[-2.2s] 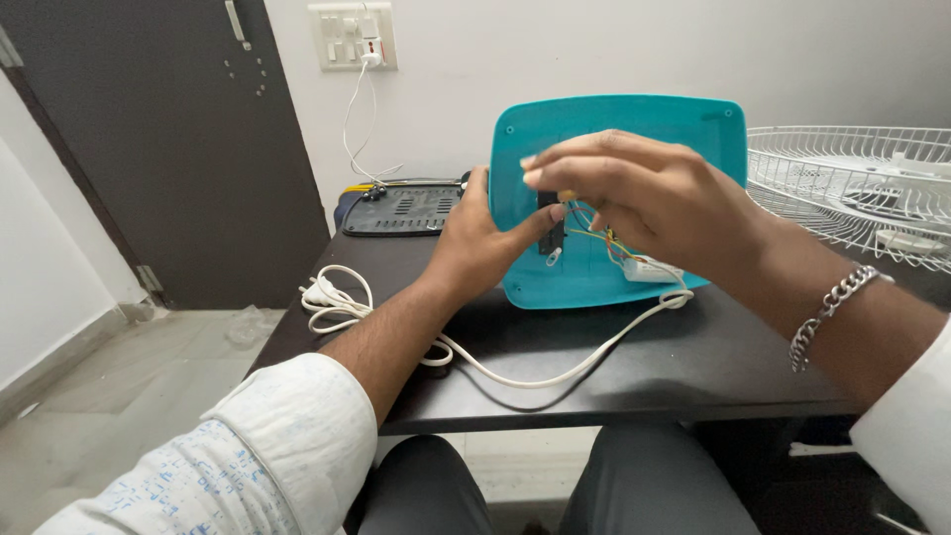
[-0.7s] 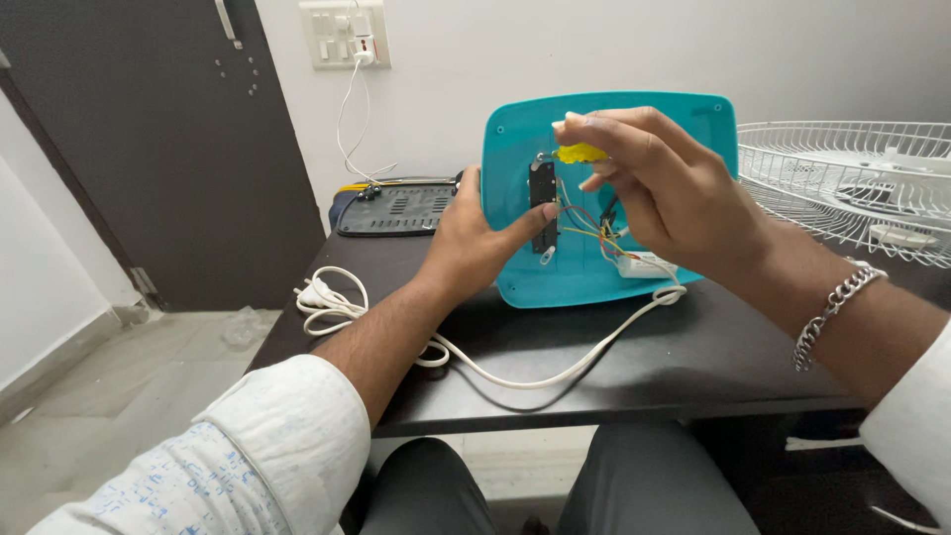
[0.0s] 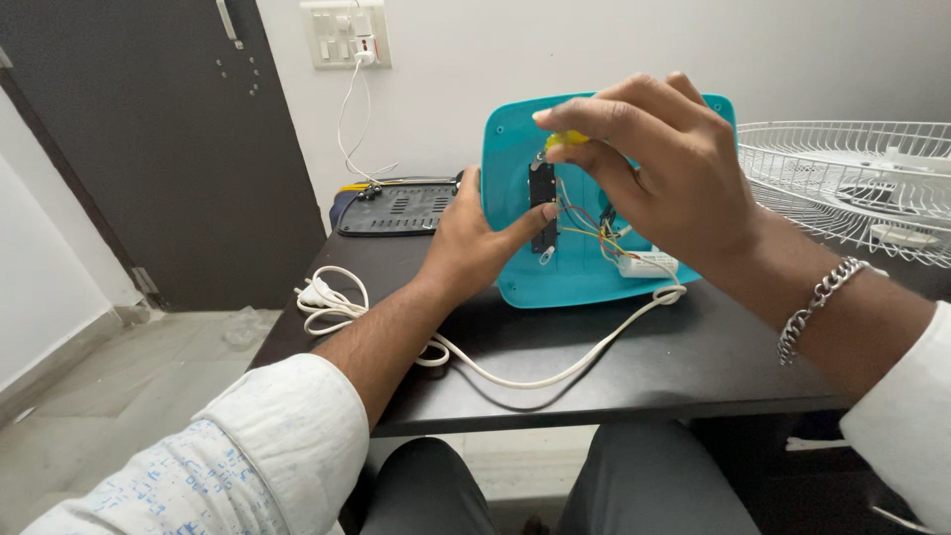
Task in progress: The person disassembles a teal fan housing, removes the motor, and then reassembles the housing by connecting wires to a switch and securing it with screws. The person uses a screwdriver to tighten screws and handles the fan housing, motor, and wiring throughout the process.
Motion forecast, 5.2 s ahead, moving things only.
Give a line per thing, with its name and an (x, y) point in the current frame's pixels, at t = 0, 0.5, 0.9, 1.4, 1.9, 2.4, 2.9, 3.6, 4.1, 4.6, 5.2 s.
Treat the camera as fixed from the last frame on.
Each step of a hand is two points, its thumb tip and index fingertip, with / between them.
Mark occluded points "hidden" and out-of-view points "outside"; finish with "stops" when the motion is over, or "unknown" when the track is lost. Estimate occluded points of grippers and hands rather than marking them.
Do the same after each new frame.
yellow-handled screwdriver: (566, 141) (627, 98) (702, 152) (650, 227) (656, 239) (661, 244) (667, 248) (651, 261) (607, 260) (572, 305) (610, 258)
left hand: (552, 215)/(508, 178) (551, 219)/(510, 176) (548, 227)/(515, 176) (458, 153)/(461, 149) (413, 214)/(408, 207) (422, 234)/(412, 231) (425, 234)/(412, 232) (501, 234)/(496, 230) (549, 252)/(539, 240) (537, 267)/(530, 249) (549, 275)/(548, 266)
right hand: (554, 156)/(554, 128) (619, 97)/(628, 70) (666, 147)/(671, 136) (622, 241)/(636, 223) (629, 249)/(643, 235) (630, 252)/(647, 241) (636, 257)/(655, 246) (607, 268)/(606, 242) (572, 269)/(569, 247) (570, 319)/(560, 295) (570, 270)/(558, 254)

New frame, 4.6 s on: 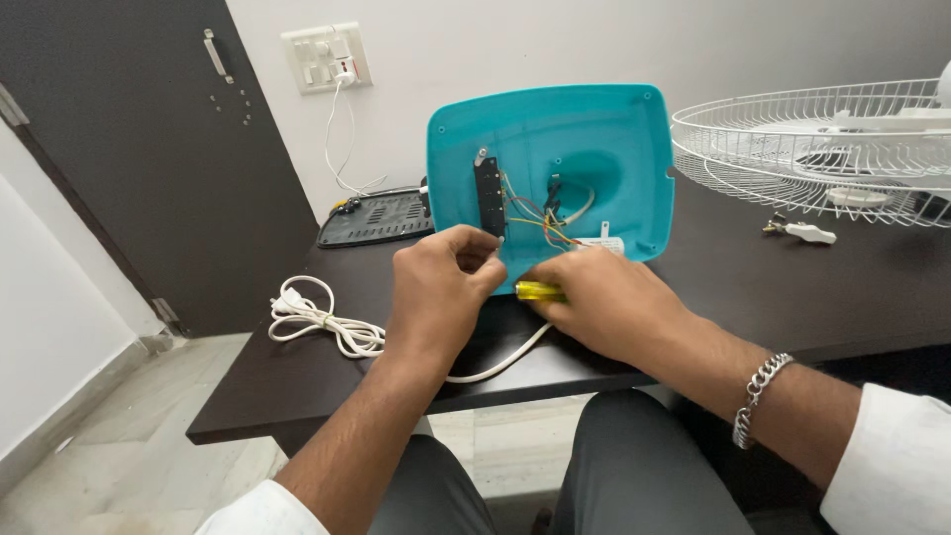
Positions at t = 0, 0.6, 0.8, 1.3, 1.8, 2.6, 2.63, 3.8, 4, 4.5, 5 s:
yellow-handled screwdriver: (538, 291) (564, 242) (568, 242) (540, 255) (553, 225) (548, 230) (548, 230) (541, 242) (533, 249) (532, 242) (537, 238)
small metal screw: (499, 245) (514, 251) (515, 257) (504, 250) (516, 235) (513, 238) (512, 239) hidden hidden hidden hidden
left hand: (499, 258)/(493, 242) (511, 264)/(512, 256) (510, 268)/(512, 258) (463, 206)/(436, 217) (502, 243)/(493, 207) (507, 246)/(492, 206) stops
right hand: (536, 304)/(527, 283) (526, 257)/(517, 244) (526, 263)/(516, 254) (520, 267)/(513, 254) (528, 236)/(529, 231) (519, 240)/(526, 237) (517, 240)/(526, 235) (526, 252)/(523, 230) (524, 258)/(523, 237) (521, 253)/(526, 235) (522, 250)/(531, 229)

